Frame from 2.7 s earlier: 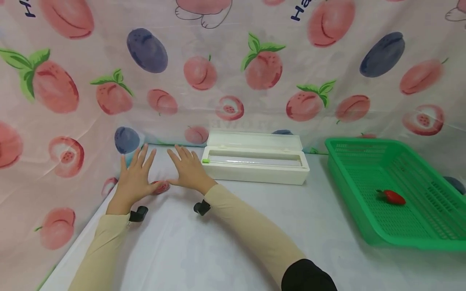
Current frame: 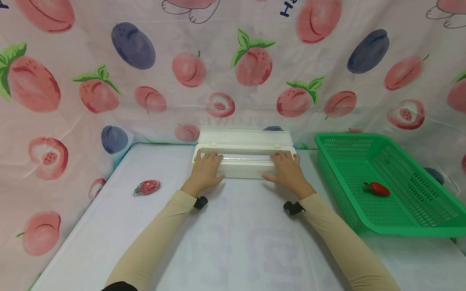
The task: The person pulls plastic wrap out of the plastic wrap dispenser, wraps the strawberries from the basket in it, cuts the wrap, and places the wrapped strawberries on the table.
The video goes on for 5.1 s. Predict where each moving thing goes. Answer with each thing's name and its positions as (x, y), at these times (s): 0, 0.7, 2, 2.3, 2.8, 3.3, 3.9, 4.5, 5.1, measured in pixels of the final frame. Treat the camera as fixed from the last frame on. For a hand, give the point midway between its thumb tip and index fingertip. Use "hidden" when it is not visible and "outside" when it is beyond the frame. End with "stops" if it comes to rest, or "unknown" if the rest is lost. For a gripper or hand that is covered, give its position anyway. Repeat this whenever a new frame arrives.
left hand: (224, 166) (228, 164) (222, 155) (214, 156) (211, 156) (208, 151) (206, 146) (205, 142) (204, 136)
right hand: (267, 167) (267, 164) (283, 155) (286, 156) (289, 156) (289, 154) (292, 149) (295, 142) (297, 135)

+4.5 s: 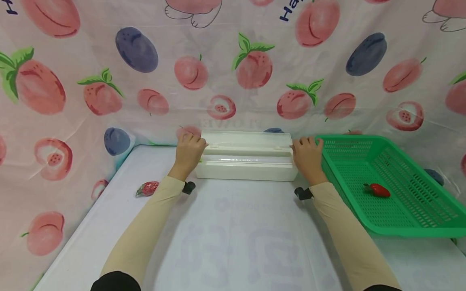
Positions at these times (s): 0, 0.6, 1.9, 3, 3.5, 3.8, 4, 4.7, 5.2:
clear plastic wrap sheet: (249, 154) (249, 150) (250, 144) (251, 141) (251, 140) (251, 140) (251, 142) (252, 165) (249, 189)
left hand: (207, 144) (205, 138) (202, 126) (199, 118) (198, 116) (197, 118) (198, 123) (198, 174) (203, 215)
right hand: (295, 144) (297, 137) (302, 126) (309, 117) (311, 115) (312, 116) (313, 119) (315, 172) (302, 211)

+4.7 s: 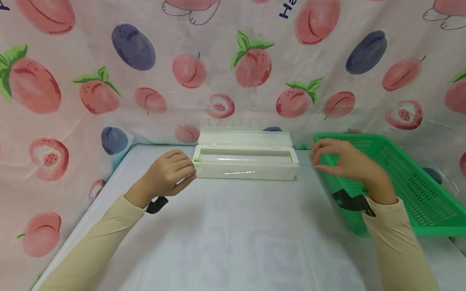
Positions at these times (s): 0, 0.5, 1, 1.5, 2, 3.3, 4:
clear plastic wrap sheet: (251, 165) (248, 188) (248, 194) stops
left hand: (196, 174) (202, 215) (202, 221) (206, 218) (215, 212) (203, 159) (200, 161)
right hand: (314, 171) (301, 211) (300, 216) (291, 218) (282, 213) (283, 161) (324, 140)

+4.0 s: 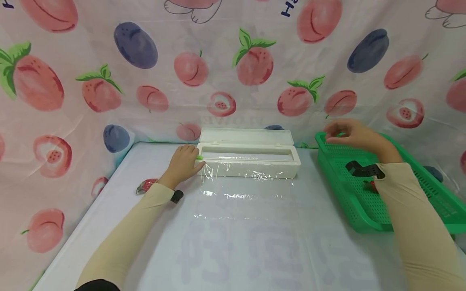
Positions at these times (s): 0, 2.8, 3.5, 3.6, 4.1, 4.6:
red strawberry: (374, 187) hidden (359, 188) stops

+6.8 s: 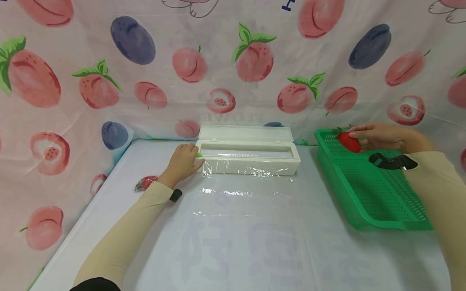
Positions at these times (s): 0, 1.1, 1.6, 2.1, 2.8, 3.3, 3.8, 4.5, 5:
red strawberry: hidden (264, 172) (253, 194) (250, 200) stops
left hand: (201, 157) (201, 157) (201, 156) (201, 156) (201, 156) (201, 157) (201, 157) (221, 181) (224, 211)

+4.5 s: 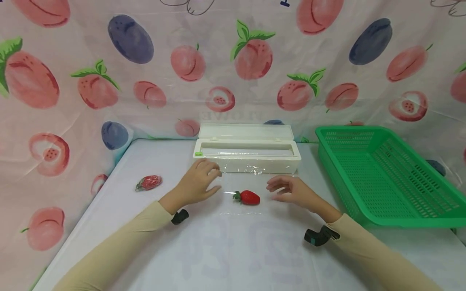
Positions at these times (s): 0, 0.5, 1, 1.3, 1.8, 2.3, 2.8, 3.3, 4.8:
clear plastic wrap sheet: (247, 186) (247, 186) (247, 187) (247, 187) (248, 184) (248, 185) (249, 185) (249, 180) (247, 174)
left hand: (221, 180) (224, 210) (223, 209) (223, 207) (225, 192) (239, 206) (242, 202) (241, 189) (242, 186)
right hand: (271, 191) (275, 213) (278, 214) (278, 212) (280, 202) (270, 208) (269, 207) (270, 194) (251, 192)

